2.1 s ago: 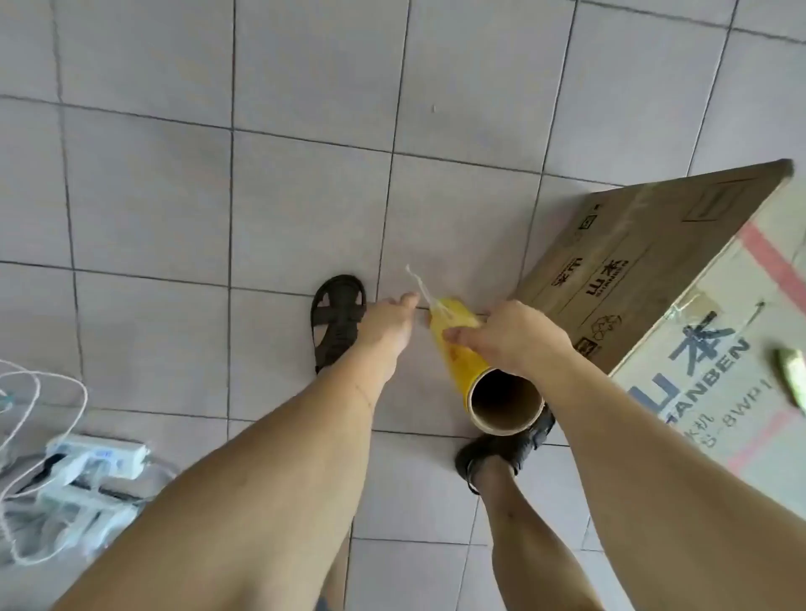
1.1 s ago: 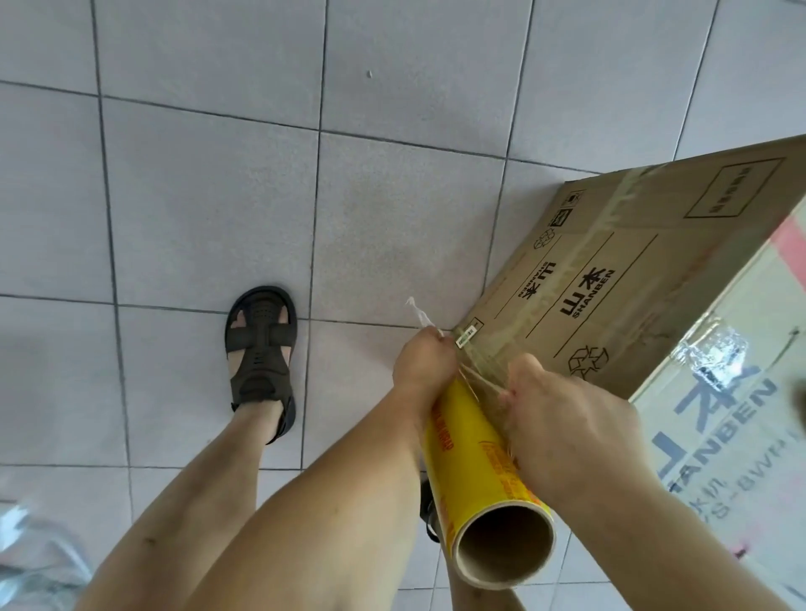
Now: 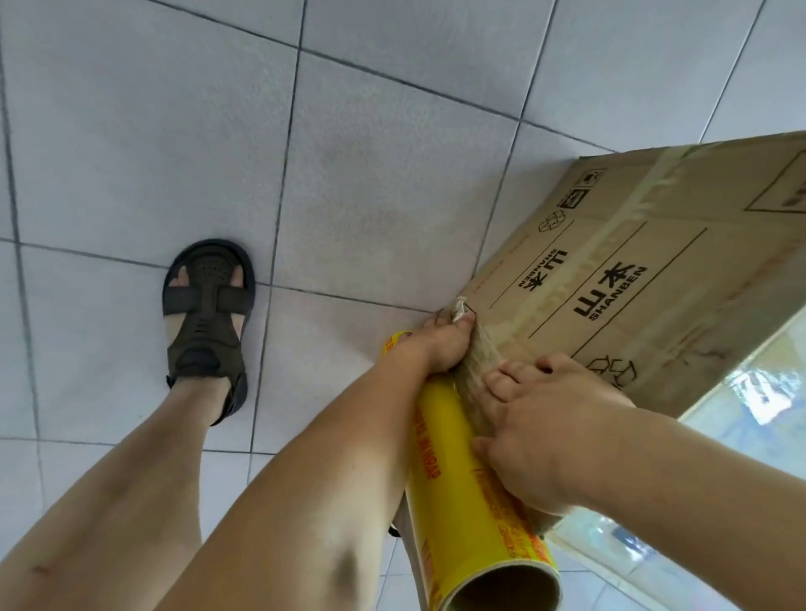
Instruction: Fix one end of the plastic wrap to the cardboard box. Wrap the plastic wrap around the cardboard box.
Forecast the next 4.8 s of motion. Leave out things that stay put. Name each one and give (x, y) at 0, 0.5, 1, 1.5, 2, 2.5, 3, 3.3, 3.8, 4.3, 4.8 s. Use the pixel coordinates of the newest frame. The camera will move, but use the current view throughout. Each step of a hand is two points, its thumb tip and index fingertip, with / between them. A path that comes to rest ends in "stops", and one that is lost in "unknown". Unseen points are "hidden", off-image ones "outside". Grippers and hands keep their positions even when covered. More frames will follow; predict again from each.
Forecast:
yellow roll of plastic wrap: (463, 485) (470, 489) (475, 493) (474, 506) (473, 501) (478, 491) (504, 561) (531, 594) outside outside outside
left hand: (465, 313)/(445, 308) (481, 316)/(455, 309) (483, 310)/(457, 309) (481, 333)/(456, 326) (482, 344)/(449, 335) (493, 387)/(466, 369) (570, 459)/(512, 432) (602, 536)/(516, 418) (628, 566)/(500, 415) outside/(556, 526) outside/(586, 528)
right hand: (481, 443)/(465, 382) (478, 442)/(471, 376) (493, 471)/(471, 397) (480, 445)/(476, 388) (485, 479)/(474, 417) (505, 517)/(494, 479) outside/(533, 606) outside/(547, 598) outside outside/(574, 576) outside/(585, 579)

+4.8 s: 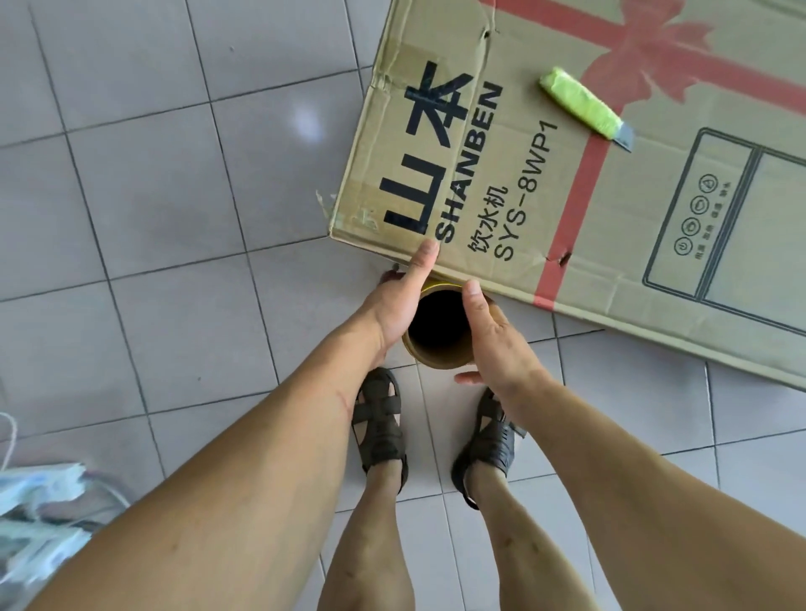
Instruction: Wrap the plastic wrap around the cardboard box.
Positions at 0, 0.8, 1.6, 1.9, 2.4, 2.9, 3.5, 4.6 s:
yellow roll of plastic wrap: (441, 322) (505, 349) (555, 365) (585, 377) (625, 389) (660, 399) (705, 421) (785, 432)
left hand: (443, 224)/(452, 270) (523, 268)/(485, 303) (568, 287)/(549, 332) (615, 292)/(582, 353) (646, 315)/(589, 348) (675, 324)/(638, 364) (718, 330)/(682, 393) outside/(741, 398)
right hand: (470, 273)/(452, 297) (534, 301)/(516, 331) (602, 325)/(568, 353) (632, 341)/(597, 364) (679, 358)/(640, 385) (719, 364)/(675, 384) (759, 389)/(715, 410) outside/(788, 421)

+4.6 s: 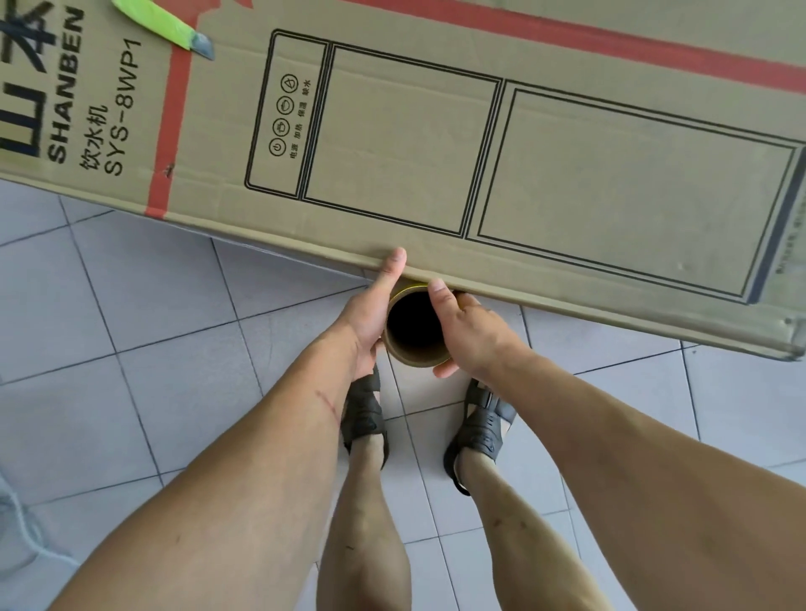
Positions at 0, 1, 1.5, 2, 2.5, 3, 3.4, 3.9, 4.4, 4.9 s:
yellow roll of plastic wrap: (419, 322) (475, 338) (503, 349) (538, 363) (580, 368) (612, 376) (623, 390) (644, 392) (661, 386) (705, 392)
left hand: (408, 243)/(427, 302) (457, 259)/(478, 316) (491, 266)/(508, 332) (519, 277)/(538, 344) (574, 288)/(573, 348) (630, 297)/(584, 337) (623, 304)/(603, 360) (640, 323)/(626, 361) (640, 306)/(642, 355) (714, 312)/(685, 349)
right hand: (432, 277)/(436, 314) (482, 287)/(479, 331) (524, 300)/(513, 337) (571, 321)/(551, 343) (614, 326)/(593, 353) (660, 335)/(620, 368) (658, 348)/(634, 382) (656, 354)/(643, 370) (671, 345)/(669, 362) (724, 351)/(703, 363)

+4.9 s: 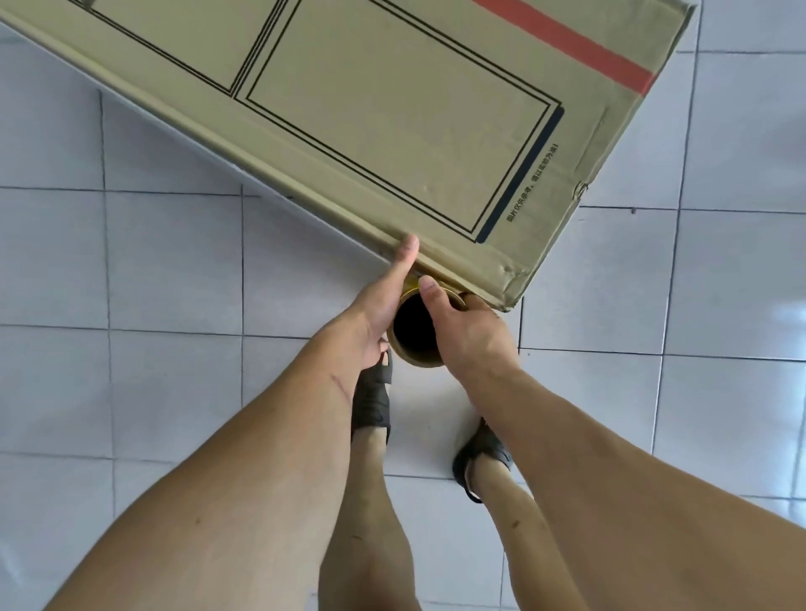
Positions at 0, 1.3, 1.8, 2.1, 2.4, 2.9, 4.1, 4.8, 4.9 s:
yellow roll of plastic wrap: (424, 322) (481, 348) (502, 355) (526, 352) (539, 346) (570, 320) (567, 294) (564, 289) (565, 282)
left hand: (429, 230)/(442, 292) (477, 258)/(484, 306) (479, 261)/(498, 310) (480, 270)/(509, 315) (483, 275)/(507, 302) (475, 287)/(523, 279) (461, 298)/(491, 273) (438, 288)/(464, 267) (436, 279)/(463, 268)
right hand: (425, 269)/(447, 306) (466, 304)/(486, 319) (497, 310)/(516, 309) (494, 328)/(529, 285) (499, 342)/(529, 293) (540, 291)/(544, 270) (541, 282)/(532, 261) (553, 294)/(529, 260) (558, 294)/(534, 259)

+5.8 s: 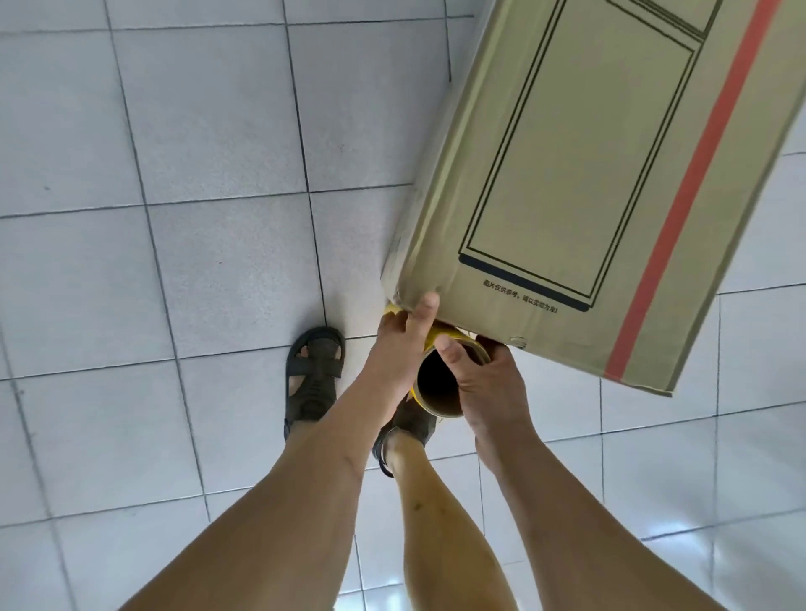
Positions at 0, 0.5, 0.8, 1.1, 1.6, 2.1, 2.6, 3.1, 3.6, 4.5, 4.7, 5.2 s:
yellow roll of plastic wrap: (441, 365) (473, 379) (494, 400) (526, 397) (564, 415) (605, 427) (622, 431) (660, 437) (693, 439) (728, 392) (728, 385) (736, 372)
left hand: (436, 274)/(426, 304) (494, 286)/(467, 327) (506, 319)/(492, 367) (545, 314)/(524, 355) (577, 333)/(564, 376) (636, 359)/(593, 384) (654, 353)/(588, 375) (681, 369)/(608, 377) (648, 359)/(652, 399) (674, 369)/(670, 359) (651, 373)/(654, 358) (686, 391)/(629, 349)
right hand: (435, 335)/(456, 328) (490, 334)/(489, 345) (520, 349)/(520, 348) (549, 367)/(532, 362) (599, 377)/(574, 370) (634, 387)/(609, 380) (657, 395)/(624, 393) (681, 400)/(660, 414) (700, 413)/(677, 386) (731, 364)/(701, 354) (736, 359)/(701, 349) (737, 362)/(708, 345)

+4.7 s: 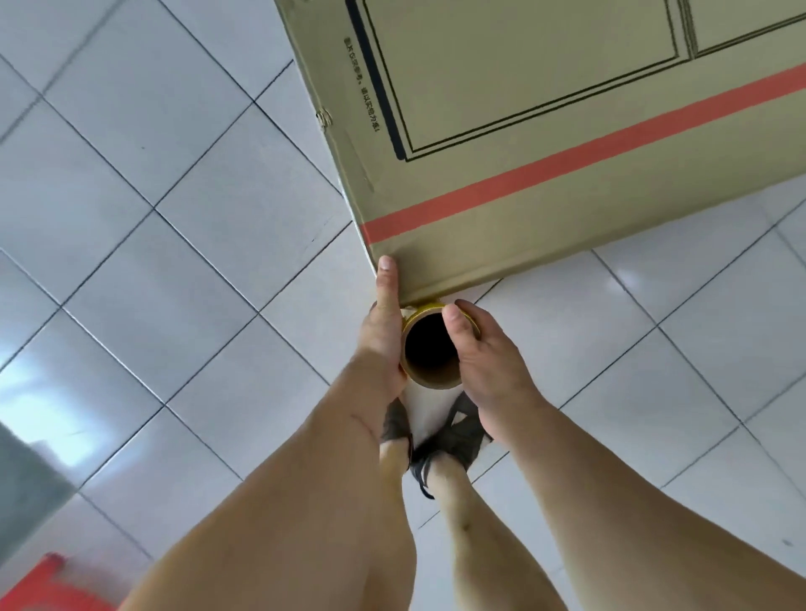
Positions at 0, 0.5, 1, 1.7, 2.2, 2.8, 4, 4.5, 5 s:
yellow roll of plastic wrap: (435, 344) (451, 337) (454, 335) (465, 331) (455, 335) (493, 329) (582, 299) (614, 286) (655, 280)
left hand: (389, 254)/(420, 295) (386, 267)/(420, 295) (365, 267)/(413, 273) (373, 273)/(394, 281) (370, 289)/(418, 276) (434, 255)/(477, 284) (549, 222)/(551, 260) (574, 218)/(589, 253) (598, 214)/(644, 248)
right hand: (453, 303)/(449, 300) (449, 298)/(456, 298) (449, 296)/(451, 298) (458, 295)/(457, 295) (438, 298)/(449, 295) (499, 277)/(491, 286) (584, 245)/(582, 249) (624, 220)/(597, 255) (653, 228)/(628, 242)

